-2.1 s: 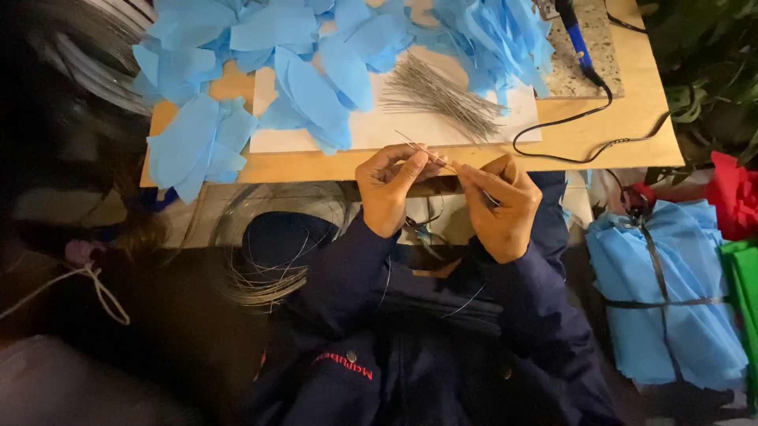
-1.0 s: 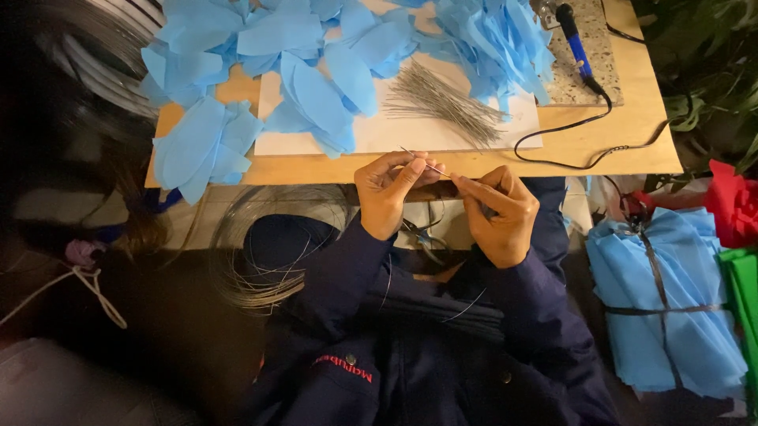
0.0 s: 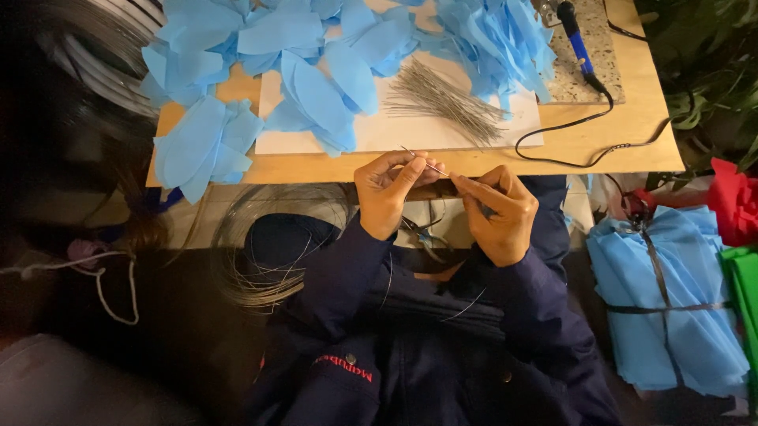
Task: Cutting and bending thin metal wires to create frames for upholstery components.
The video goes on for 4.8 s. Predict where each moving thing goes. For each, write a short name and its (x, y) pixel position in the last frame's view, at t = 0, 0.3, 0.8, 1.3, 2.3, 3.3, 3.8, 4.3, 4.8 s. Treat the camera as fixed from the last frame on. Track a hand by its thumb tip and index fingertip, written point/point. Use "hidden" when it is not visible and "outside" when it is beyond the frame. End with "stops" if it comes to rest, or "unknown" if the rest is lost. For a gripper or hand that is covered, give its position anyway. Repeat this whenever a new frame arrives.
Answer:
needle-nose pliers: (423, 234) (423, 234) (423, 234) (423, 234) (423, 234) (471, 247) (448, 289) (421, 249) (419, 248)
bunch of thin wire strands: (436, 169) (436, 169) (429, 169) (426, 190) (403, 220) (381, 212) (397, 217) (405, 225) (408, 226)
left hand: (420, 160)/(423, 158) (420, 160)/(423, 156) (401, 155)/(403, 154) (424, 188)/(424, 188) (388, 217)/(389, 221) (351, 214)/(353, 215) (376, 219)/(376, 220) (388, 226)/(389, 228) (392, 230)/(393, 231)
right hand: (462, 186)/(452, 179) (464, 186)/(453, 179) (458, 186)/(456, 178) (440, 198)/(442, 198) (478, 205)/(471, 200) (471, 250)/(472, 252) (439, 312)/(436, 305) (417, 268)/(415, 268) (417, 270)/(417, 268)

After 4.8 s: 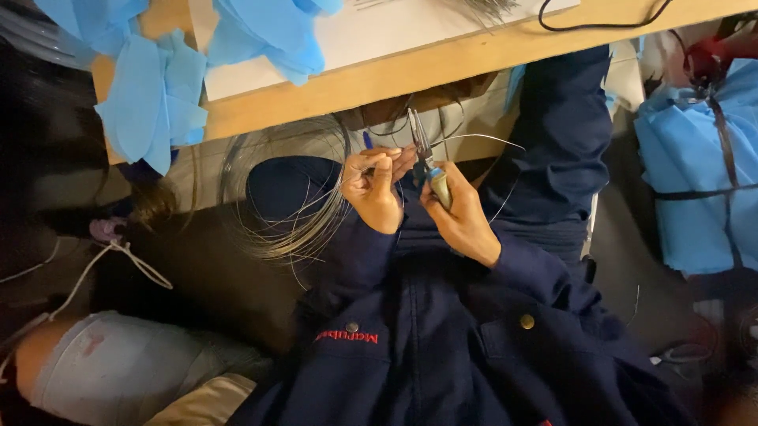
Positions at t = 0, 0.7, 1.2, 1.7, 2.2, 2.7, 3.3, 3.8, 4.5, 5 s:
needle-nose pliers: (430, 164) (432, 166) (435, 167) (438, 169) (436, 173) (440, 174) (449, 170) (455, 161) (436, 229) (575, 183)
bunch of thin wire strands: (405, 148) (406, 150) (408, 153) (411, 156) (411, 156) (413, 160) (417, 164) (408, 163) (413, 151) (423, 151)
left hand: (386, 156)/(388, 158) (387, 160)/(388, 159) (385, 162)/(388, 166) (388, 163)/(388, 164) (386, 164)/(388, 165) (394, 165)/(396, 165) (416, 166)/(416, 177) (397, 159)/(398, 169) (417, 147)/(418, 141) (428, 147)/(431, 142)
right hand: (423, 199)/(423, 197) (427, 200)/(426, 200) (427, 197)/(429, 199) (427, 197)/(448, 175) (434, 199)/(442, 180) (423, 195)/(431, 184) (413, 183)/(429, 186) (434, 180)/(444, 183) (429, 256)/(441, 246) (546, 207)/(551, 217)

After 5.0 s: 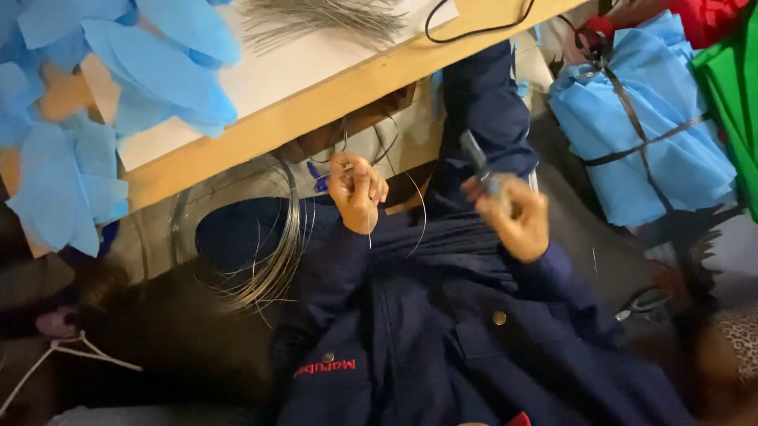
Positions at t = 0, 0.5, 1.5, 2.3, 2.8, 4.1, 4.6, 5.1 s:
needle-nose pliers: (487, 178) (493, 159) (491, 178) stops
bunch of thin wire strands: (353, 172) (373, 171) (362, 200) (368, 179) (363, 166) (348, 159) (333, 150) (331, 153)
left hand: (357, 167)/(359, 162) (391, 169)/(394, 168) (336, 163)/(372, 170) (316, 133)/(338, 141) (317, 181)/(332, 165) (298, 143)/(317, 148) (331, 140)/(335, 132) (329, 145)/(333, 136)
right hand: (473, 203)/(481, 210) (479, 179)/(490, 168) outside (387, 181)/(394, 175) (402, 170)/(403, 175) (382, 175)/(381, 164) (376, 162)/(343, 161) (372, 156)/(338, 162)

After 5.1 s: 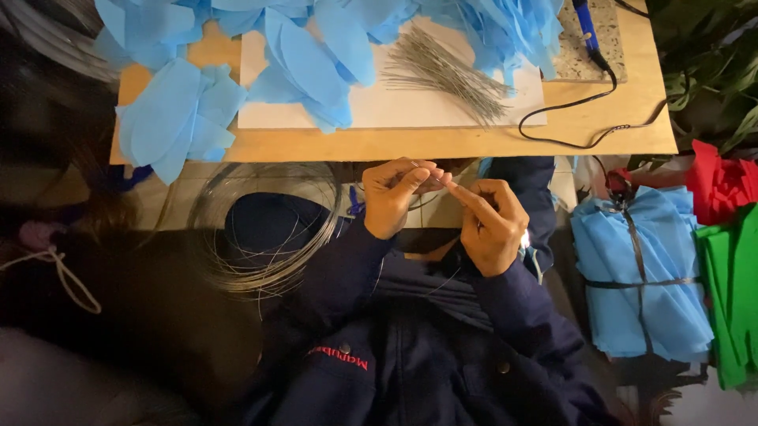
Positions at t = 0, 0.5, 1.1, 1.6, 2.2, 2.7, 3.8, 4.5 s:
bunch of thin wire strands: (434, 175) (434, 176) (437, 183) (446, 181) (441, 183) (449, 191) (455, 203) (439, 206)
left hand: (428, 170)/(433, 165) (426, 169)/(431, 165) (410, 156)/(416, 156) (451, 181)/(449, 178) (427, 171)/(428, 174) (433, 181)/(432, 185) (451, 200)/(449, 204) (427, 203)/(428, 206)
right hand: (473, 188)/(447, 182) (467, 187)/(447, 185) (467, 202)/(467, 206) (465, 191)/(466, 194) (475, 202)/(486, 186) (477, 196)/(474, 196) (487, 198)/(478, 202) (508, 262)/(527, 264)

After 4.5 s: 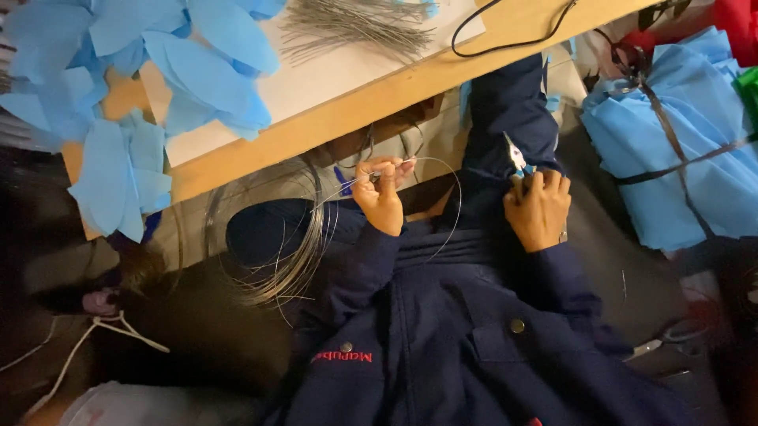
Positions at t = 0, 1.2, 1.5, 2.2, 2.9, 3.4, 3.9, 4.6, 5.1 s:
needle-nose pliers: (522, 170) (431, 181) (430, 183) (433, 187) (431, 179) (439, 194) (426, 233) (536, 167) (465, 200)
bunch of thin wire strands: (400, 163) (396, 171) (396, 173) (396, 178) (397, 177) (358, 177) (434, 161) (456, 178) (450, 183)
left hand: (387, 164)/(389, 167) (379, 172)/(379, 173) (377, 173)/(375, 175) (385, 180)/(386, 184) (385, 177)/(387, 181) (365, 162)/(369, 167) (440, 158)/(446, 160) (466, 177)/(473, 184) (470, 195)/(471, 201)
right hand: (510, 191)/(530, 188) (426, 214)/(418, 204) (425, 216)/(416, 209) (426, 217)/(427, 210) (413, 199)/(415, 197) (431, 207)/(424, 207) (431, 260)/(427, 241) (512, 186)/(534, 181) (452, 188)/(451, 177)

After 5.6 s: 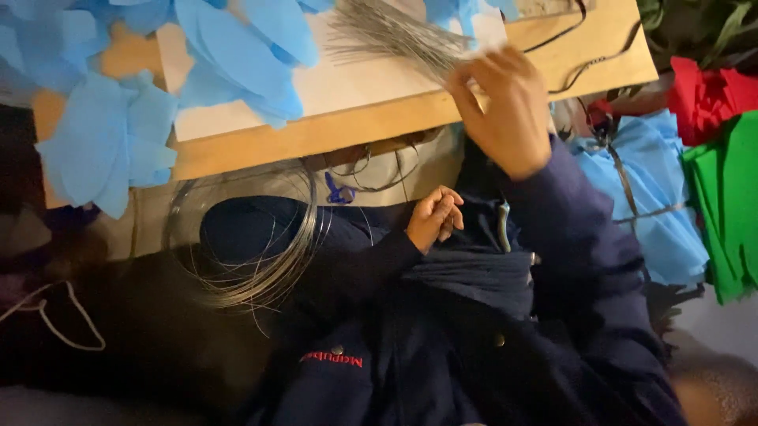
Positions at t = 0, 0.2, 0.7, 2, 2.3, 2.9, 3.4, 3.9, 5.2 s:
bunch of thin wire strands: (441, 213) (442, 213) (434, 208) (449, 181) (452, 178) (453, 175) (460, 165) (464, 164) (432, 152)
left hand: (448, 197)/(457, 202) (449, 197)/(456, 203) (441, 191)/(448, 197) (433, 199)/(437, 212) (434, 197)/(441, 213) (435, 196)/(439, 215) (437, 201)/(439, 214) (434, 211)/(431, 231) (434, 146)/(428, 142)
right hand: (453, 81)/(459, 83) (417, 11)/(414, 10) outside (447, 172)/(451, 182) (453, 166)/(460, 175) (454, 159)/(459, 172) (471, 130)/(468, 150) (479, 118)/(480, 137) (432, 164)/(437, 149)

